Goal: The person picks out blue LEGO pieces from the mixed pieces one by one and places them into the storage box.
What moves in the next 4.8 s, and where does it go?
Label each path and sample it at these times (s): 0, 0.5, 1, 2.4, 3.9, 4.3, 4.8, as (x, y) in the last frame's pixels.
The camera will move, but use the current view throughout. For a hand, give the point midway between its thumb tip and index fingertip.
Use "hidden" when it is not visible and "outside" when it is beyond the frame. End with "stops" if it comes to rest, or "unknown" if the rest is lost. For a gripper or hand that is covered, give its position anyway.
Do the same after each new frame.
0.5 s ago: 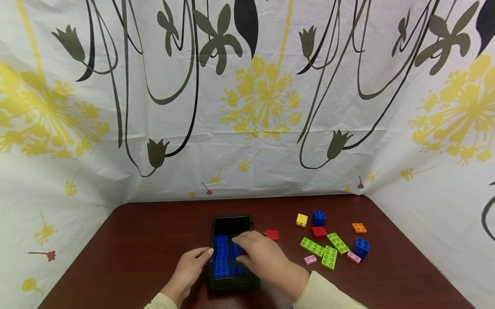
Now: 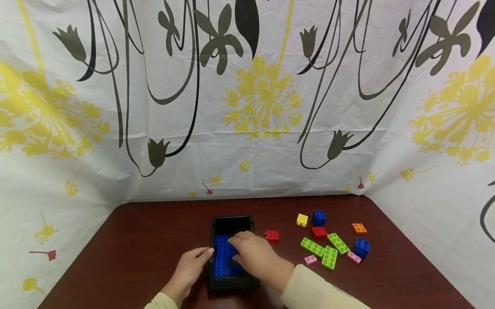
right hand: (235, 251) (234, 253) (233, 255) (231, 260) (245, 247) (264, 247) (289, 242)

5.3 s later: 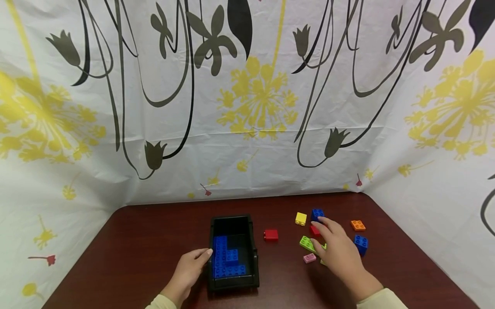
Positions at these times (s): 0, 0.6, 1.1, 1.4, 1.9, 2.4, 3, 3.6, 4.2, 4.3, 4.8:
blue square LEGO brick: (361, 245) (361, 245) (361, 245) (361, 245) (358, 244) (357, 242) (356, 243) (356, 240) (346, 227) (342, 226) (322, 224)
right hand: (315, 232) (345, 233) (356, 237) (357, 241) (359, 244) (361, 245) (361, 244) (360, 240) (349, 228) (346, 227) (325, 226)

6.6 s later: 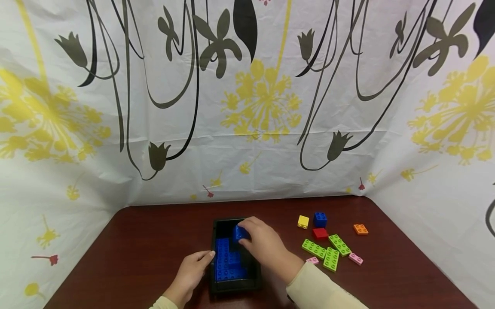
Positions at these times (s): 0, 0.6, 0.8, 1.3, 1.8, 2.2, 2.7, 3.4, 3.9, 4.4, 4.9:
blue square LEGO brick: (241, 233) (235, 235) (234, 237) (233, 240) (232, 244) (232, 244) (231, 246) hidden hidden (235, 247) (235, 247)
right hand: (243, 234) (237, 236) (237, 238) (238, 242) (236, 244) (236, 245) (235, 247) (233, 247) (232, 240) (239, 237) (260, 226)

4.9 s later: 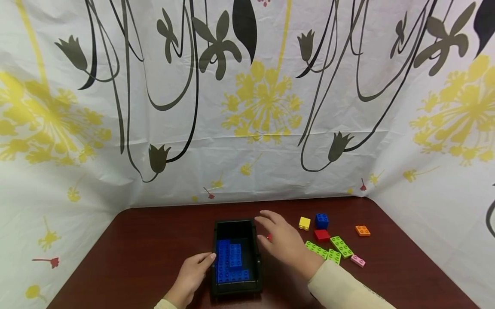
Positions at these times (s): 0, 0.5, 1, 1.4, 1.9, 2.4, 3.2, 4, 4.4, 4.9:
right hand: (261, 228) (283, 219) (301, 214) (312, 213) (317, 215) (321, 218) stops

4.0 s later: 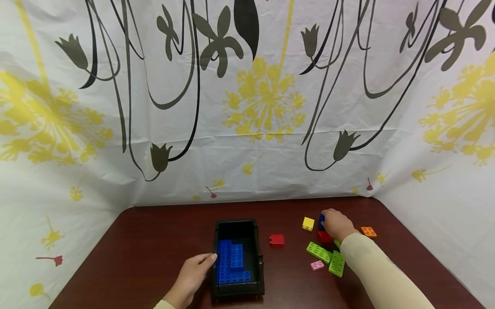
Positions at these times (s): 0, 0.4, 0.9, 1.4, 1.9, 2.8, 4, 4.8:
blue square LEGO brick: (322, 222) (322, 222) (322, 222) (322, 221) (323, 222) (310, 217) (269, 227) (242, 235)
right hand: (327, 220) (327, 220) (327, 220) (327, 222) (328, 223) (312, 216) (274, 226) (248, 234)

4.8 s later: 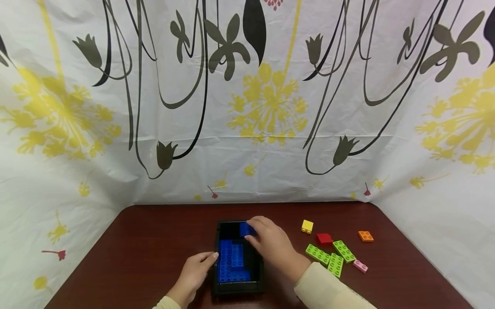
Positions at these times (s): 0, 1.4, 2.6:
blue square LEGO brick: (247, 229) (236, 236) hidden
right hand: (250, 231) (240, 241) unknown

